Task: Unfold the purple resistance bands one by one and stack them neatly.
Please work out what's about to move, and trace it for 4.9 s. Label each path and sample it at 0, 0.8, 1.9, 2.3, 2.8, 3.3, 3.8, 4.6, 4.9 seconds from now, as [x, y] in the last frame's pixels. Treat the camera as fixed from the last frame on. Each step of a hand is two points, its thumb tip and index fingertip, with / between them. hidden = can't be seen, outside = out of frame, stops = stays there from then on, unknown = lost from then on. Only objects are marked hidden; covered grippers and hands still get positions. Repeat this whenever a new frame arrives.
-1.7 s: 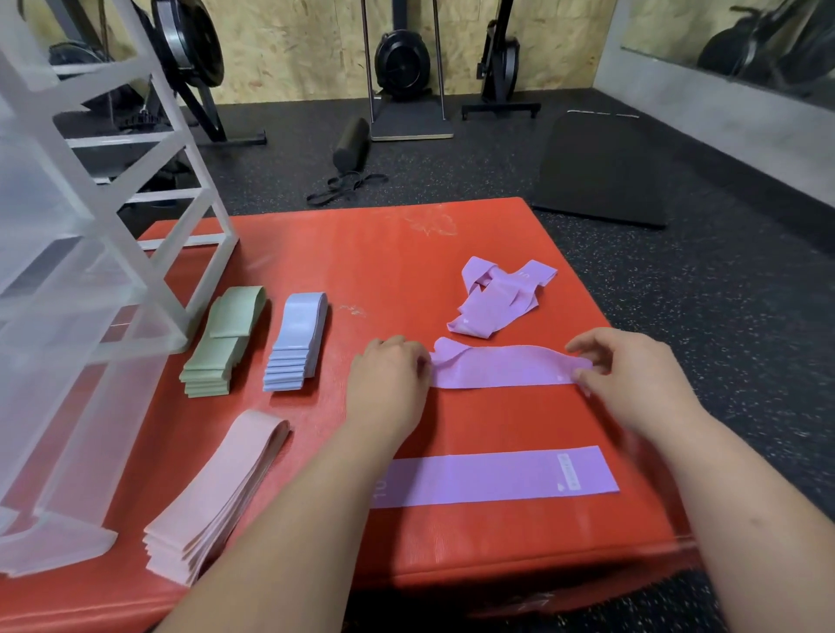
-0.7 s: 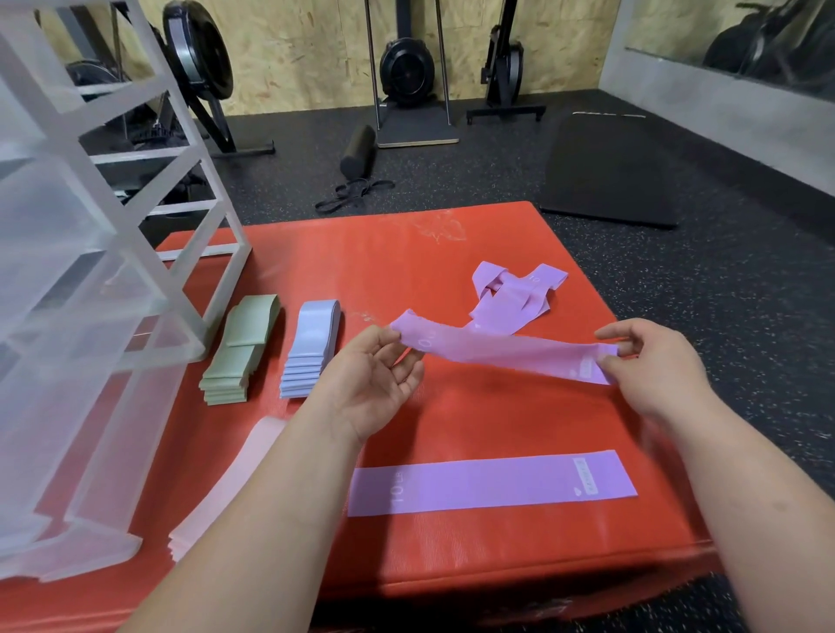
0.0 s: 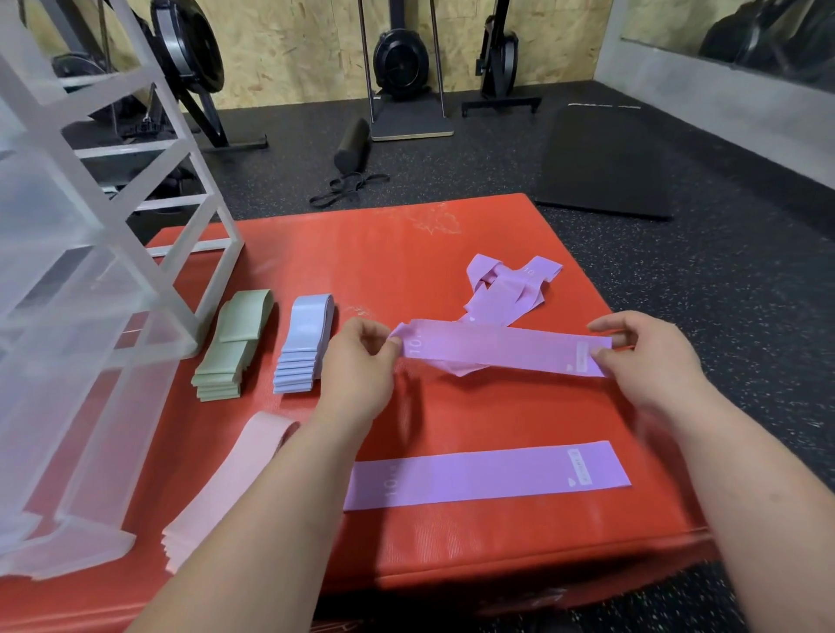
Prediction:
purple resistance band: [502, 348] [506, 347] [503, 369] [492, 402] [488, 452] [483, 468] stops
left hand: [396, 338]/[390, 339] [394, 348]/[398, 343] [389, 365]/[380, 352] [349, 400]/[346, 388] [348, 455]/[359, 439] [345, 467]/[356, 454] [347, 474]/[357, 449] [365, 500]/[376, 461] [395, 478]/[389, 430]
right hand: [599, 355]/[589, 331] [599, 327]/[600, 318] [609, 371]/[613, 350] [610, 394]/[613, 373] [613, 438]/[618, 414] [599, 453]/[603, 430] [595, 460]/[595, 431] [614, 501]/[586, 449] [574, 449]/[559, 402]

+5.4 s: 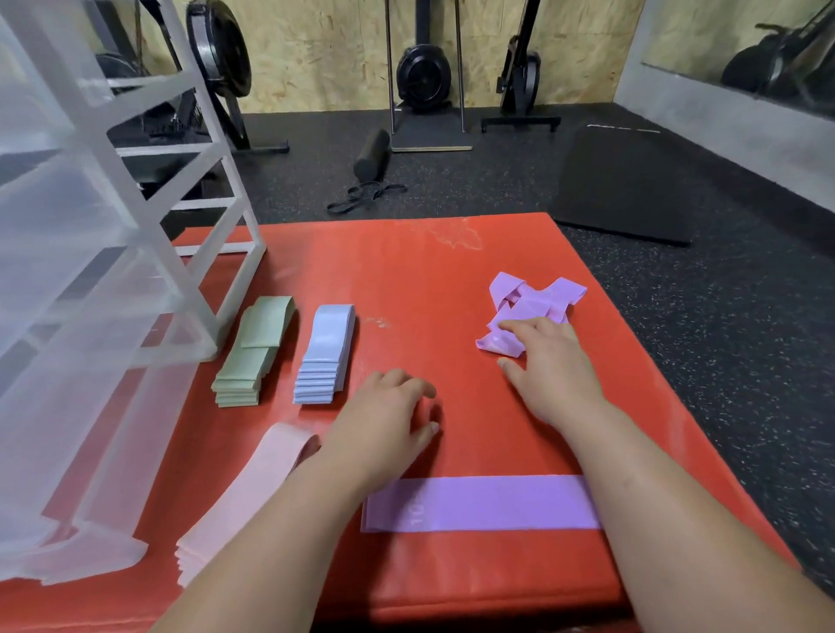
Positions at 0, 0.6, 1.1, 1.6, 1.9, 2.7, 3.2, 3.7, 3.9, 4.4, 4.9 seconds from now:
purple resistance band: [524, 315] [511, 331] [507, 382] [510, 351] [528, 357] [537, 432] [512, 469] [503, 495] [505, 497] [510, 502] [509, 503]
left hand: [435, 417]/[433, 386] [442, 399]/[441, 369] [495, 400]/[491, 366] [488, 400]/[487, 394] [479, 414]/[477, 406] [414, 459]/[419, 433] [379, 459]/[376, 444] [374, 473]/[376, 461] [375, 476]/[380, 463] [402, 537]/[406, 478] [425, 502]/[421, 450]
right hand: [503, 360]/[502, 324] [505, 350]/[514, 348] [510, 379]/[517, 369] [530, 316]/[537, 302] [593, 295]/[601, 289] [668, 417]/[671, 404] [660, 476]/[662, 468] [627, 486]/[637, 471] [625, 497]/[632, 474] [625, 546]/[603, 487] [600, 494]/[584, 447]

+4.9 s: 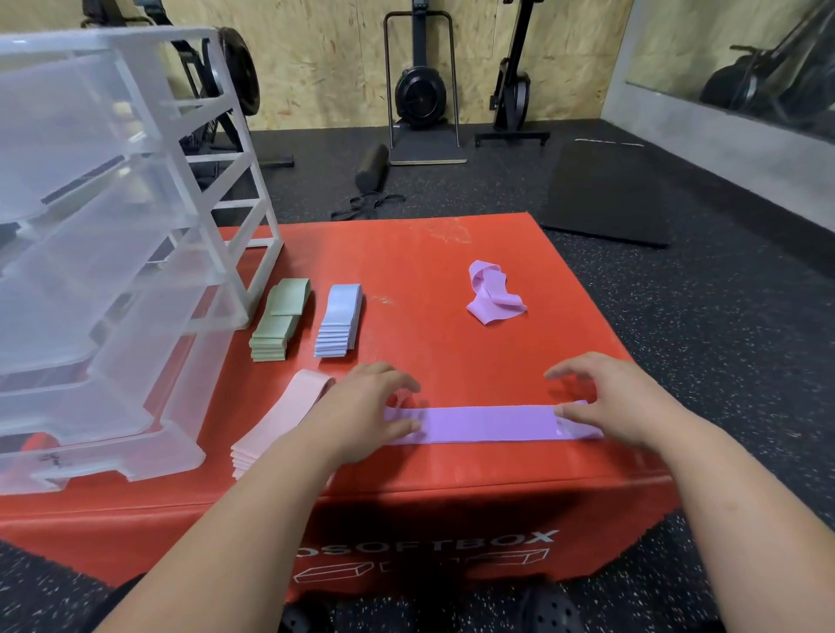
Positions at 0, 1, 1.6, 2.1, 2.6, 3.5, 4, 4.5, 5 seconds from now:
purple resistance band: [493, 294] [494, 299] [494, 324] [506, 323] [522, 345] [507, 318] [507, 328] [500, 333] [489, 338]
left hand: [421, 419]/[418, 384] [432, 369]/[432, 349] [447, 326]/[445, 305] [485, 350]/[482, 331] [431, 342]/[437, 334] [440, 311]/[436, 294] [430, 313]/[431, 303] [417, 316]/[417, 310] [402, 332]/[400, 324]
right hand: [557, 414]/[545, 381] [518, 311]/[514, 311] [513, 293]/[512, 290] [531, 270]/[534, 254] [583, 292]/[575, 282] [588, 295]/[581, 284] [570, 313]/[567, 291] [553, 300]/[549, 306] [569, 322]/[555, 310]

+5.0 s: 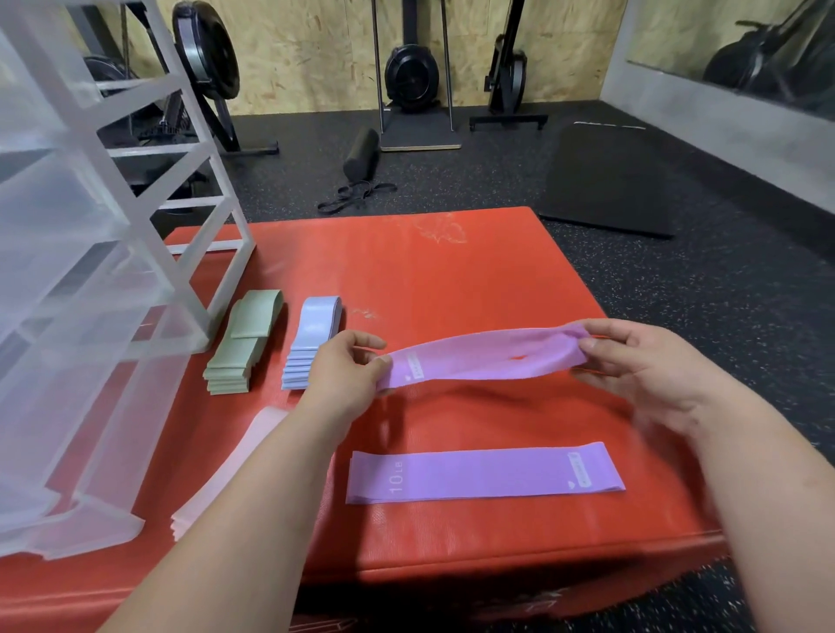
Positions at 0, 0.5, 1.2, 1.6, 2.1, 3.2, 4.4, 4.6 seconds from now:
purple resistance band: [485, 356] [490, 356] [489, 378] [496, 381] [496, 384] [497, 365] [465, 388] [460, 384]
left hand: [384, 358]/[382, 348] [385, 361]/[381, 347] [378, 363]/[379, 346] [392, 373]/[389, 354] [399, 378]/[394, 383] [392, 367]/[393, 371] [401, 383]/[391, 382] [404, 381]/[391, 372]
right hand: [581, 348]/[564, 332] [580, 349]/[572, 340] [593, 352]/[581, 369] [583, 386]/[587, 365] [593, 377]/[586, 376] [597, 370]/[595, 363] [469, 390]/[462, 378] [478, 360]/[455, 340]

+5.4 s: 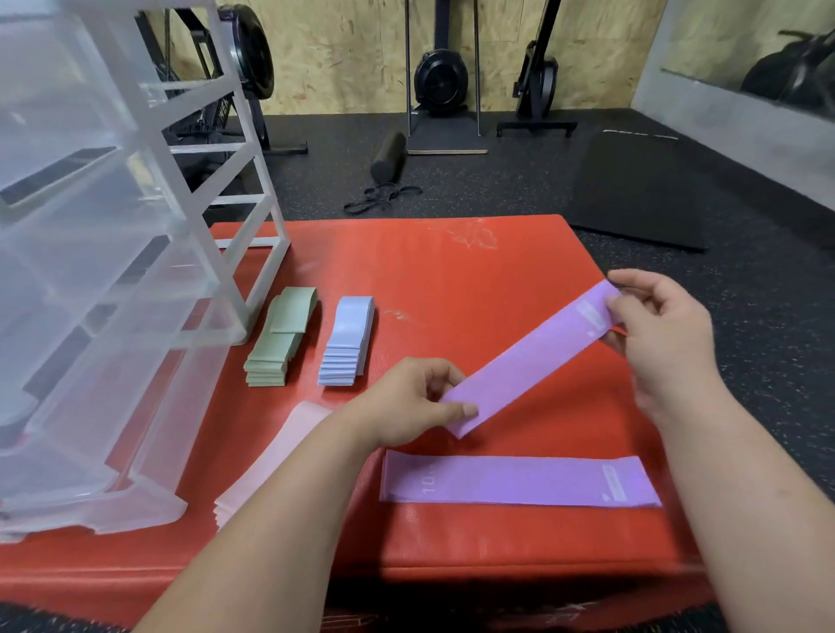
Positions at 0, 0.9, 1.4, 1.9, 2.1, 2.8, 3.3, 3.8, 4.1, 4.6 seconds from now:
purple resistance band: [532, 359] [525, 426] [515, 485] [517, 483] [515, 484] [518, 483] hidden hidden hidden hidden
stack of purple resistance bands: [517, 482] [517, 482] [517, 482] [517, 482] [517, 482] [517, 482] [511, 474] [507, 478] [450, 483] [444, 464]
left hand: [471, 409]/[467, 399] [399, 420]/[396, 405] [387, 461]/[395, 454] [397, 468]/[404, 455] [409, 486]/[409, 450] [418, 487]/[411, 464] [404, 478]/[405, 470] [451, 448]/[461, 441] [455, 429]/[457, 448] [401, 458]/[410, 452]
right hand: [612, 302]/[608, 277] [650, 429]/[655, 414] [634, 477]/[629, 470] [632, 484]/[623, 469] [627, 508]/[617, 470] [628, 482]/[634, 452] [633, 502]/[655, 501] [538, 444]/[558, 418] [447, 474]/[462, 450] [464, 516]/[457, 424]

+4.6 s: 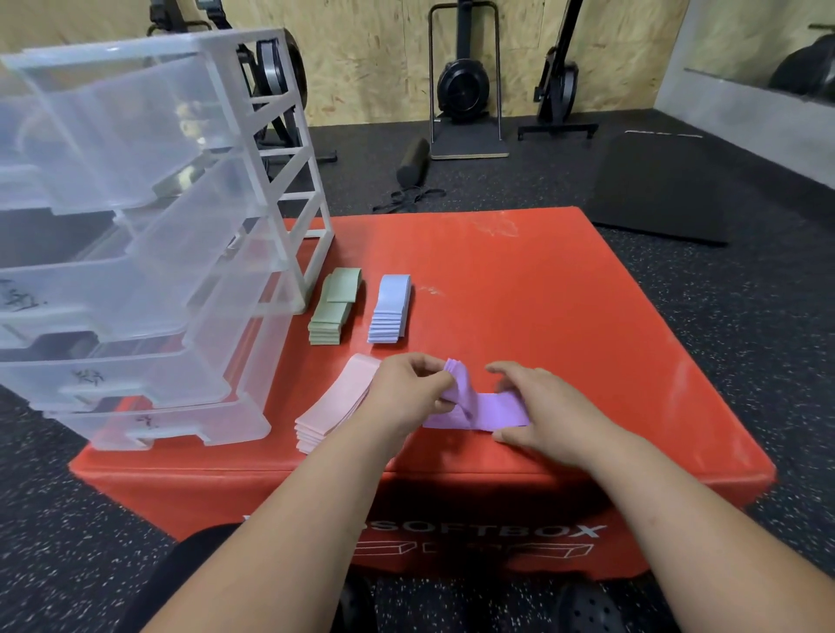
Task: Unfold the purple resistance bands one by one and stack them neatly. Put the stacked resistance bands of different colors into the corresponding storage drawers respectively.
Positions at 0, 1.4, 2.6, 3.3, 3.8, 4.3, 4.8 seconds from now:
stack of green resistance bands: [334, 305] [334, 305] [334, 305] [331, 295] [327, 299] [329, 301] [316, 259]
left hand: [442, 389]/[449, 386] [454, 428]/[452, 403] [361, 354]/[349, 322] [333, 320]/[318, 309] [335, 322]/[318, 311] [322, 315]/[315, 315] [313, 294]/[299, 276]
right hand: [494, 439]/[487, 367] [520, 436]/[511, 405] [396, 344]/[392, 319] [356, 296]/[341, 293] [348, 294]/[329, 296] [336, 297]/[338, 283] [324, 263]/[310, 228]

